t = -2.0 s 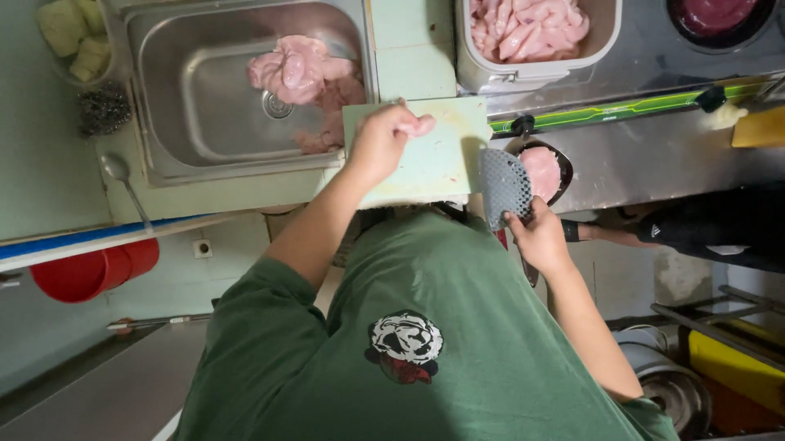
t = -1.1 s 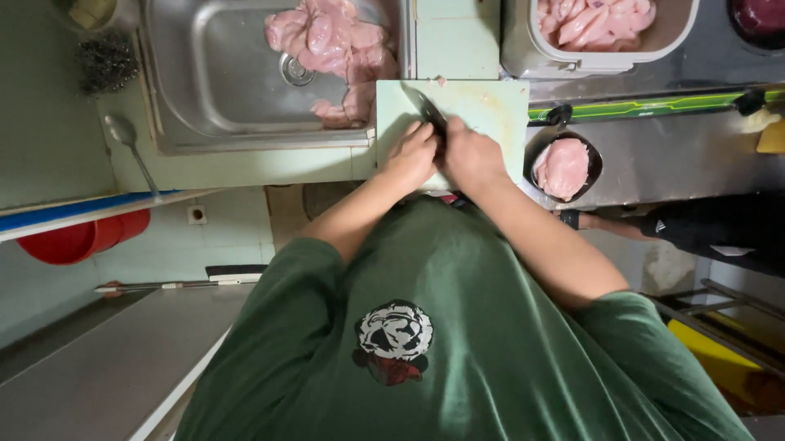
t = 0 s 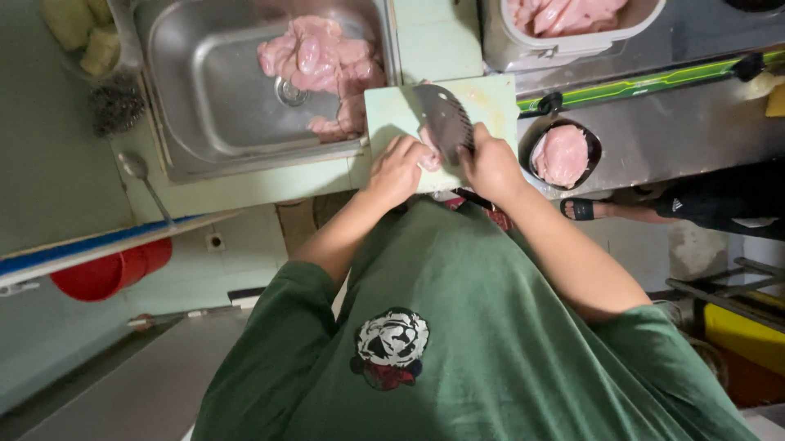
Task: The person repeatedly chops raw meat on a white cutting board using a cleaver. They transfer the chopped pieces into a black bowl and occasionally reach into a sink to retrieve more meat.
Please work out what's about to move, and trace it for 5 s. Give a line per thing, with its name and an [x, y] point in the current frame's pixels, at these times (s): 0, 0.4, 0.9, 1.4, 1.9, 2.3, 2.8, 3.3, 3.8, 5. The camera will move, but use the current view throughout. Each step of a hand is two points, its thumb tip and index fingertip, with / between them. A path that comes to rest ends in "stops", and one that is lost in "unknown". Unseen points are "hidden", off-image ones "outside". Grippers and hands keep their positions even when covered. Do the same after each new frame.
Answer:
cleaver with dimpled blade: [446, 120] [465, 138] [486, 155] [524, 158] [488, 138] [473, 125] [465, 128] [493, 179] [508, 172] [439, 105]
raw chicken piece: [429, 149] [440, 137] [440, 137] [452, 126] [451, 128] [447, 127] [446, 126] [441, 137] [437, 135] hidden
left hand: [417, 164]/[427, 155] [413, 165]/[411, 150] [481, 27]/[489, 25] [451, 135]/[450, 130] [452, 138]/[444, 101] [468, 153]/[442, 107] [470, 153]/[438, 107] [437, 132]/[431, 114] [427, 118]/[421, 105] [430, 158]/[431, 141]
right hand: [460, 151]/[473, 143] [481, 168]/[495, 164] [501, 181]/[515, 178] [528, 187]/[540, 190] [492, 167]/[513, 119] [480, 154]/[493, 104] [473, 157]/[484, 110] [512, 205]/[512, 158] [514, 198]/[533, 149] [450, 135]/[460, 129]

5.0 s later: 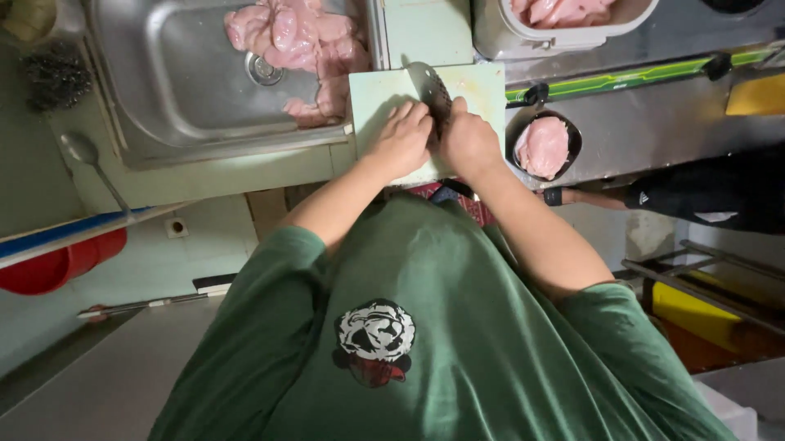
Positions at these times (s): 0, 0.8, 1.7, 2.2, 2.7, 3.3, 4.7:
cleaver with dimpled blade: [437, 97] [419, 103] [412, 106] [468, 125] [563, 155] [604, 159] [525, 235]
raw chicken piece: hidden hidden hidden [440, 124] [459, 126] hidden hidden
left hand: [423, 150]/[425, 133] [414, 153]/[413, 133] [407, 144]/[402, 139] [423, 128]/[408, 113] [445, 139]/[457, 131] [535, 11]/[541, 6] [280, 61]/[276, 53]
right hand: [447, 129]/[457, 122] [436, 136]/[444, 126] [430, 140]/[438, 129] [480, 157]/[494, 155] [557, 182]/[567, 167] [593, 189]/[605, 189] [536, 250]/[536, 247]

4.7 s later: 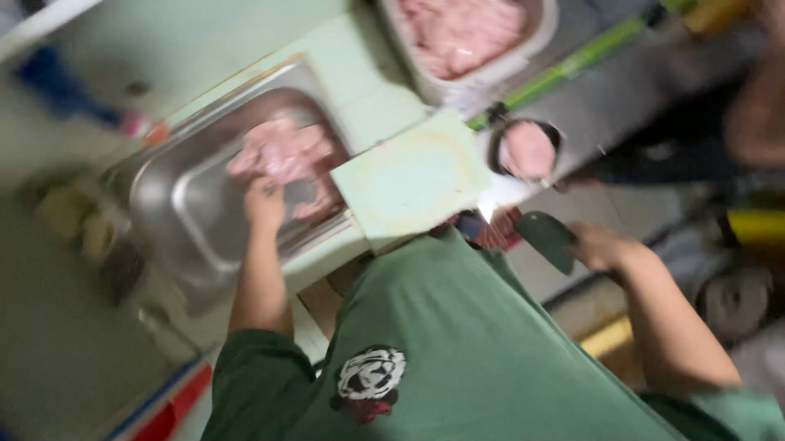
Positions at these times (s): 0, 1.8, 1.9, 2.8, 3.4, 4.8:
cleaver with dimpled blade: [548, 240] [516, 225] [509, 230] [508, 226] [526, 199] [419, 174]
raw chicken piece: hidden [337, 189] [347, 190] [364, 190] [401, 166] [398, 162]
left hand: [280, 183]/[275, 178] [324, 181]/[324, 184] [349, 183]/[343, 189] [363, 178]/[357, 174] [415, 183]/[403, 155] [392, 192]/[392, 187]
right hand: [565, 250]/[564, 246] [543, 233]/[534, 233] [536, 235]/[527, 237] [539, 242]/[526, 236] [552, 221]/[554, 210] [455, 181]/[460, 180]

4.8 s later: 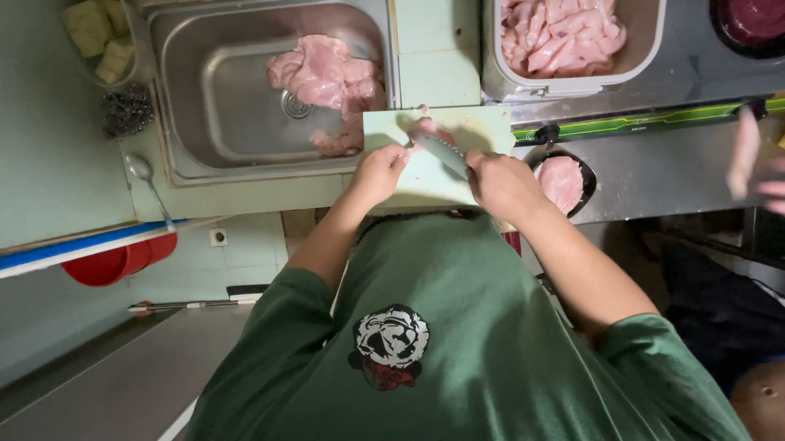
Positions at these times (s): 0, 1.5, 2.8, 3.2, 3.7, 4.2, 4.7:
cleaver with dimpled blade: [442, 152] [506, 189] [449, 173] [446, 177] [434, 153] [448, 180] [424, 155]
raw chicken piece: [428, 132] [441, 148] [433, 182] [431, 188] [432, 188] [426, 193] [440, 186]
left hand: [409, 159]/[411, 154] [443, 153]/[438, 137] [433, 190]/[425, 169] [435, 190]/[426, 179] [430, 190]/[424, 177] [430, 188]/[424, 181] [423, 183]/[415, 181]
right hand: [472, 175]/[478, 177] [516, 214]/[522, 218] [468, 204]/[475, 194] [466, 204]/[475, 198] [447, 181]/[457, 176] [467, 208]/[479, 202] [438, 185]/[448, 177]

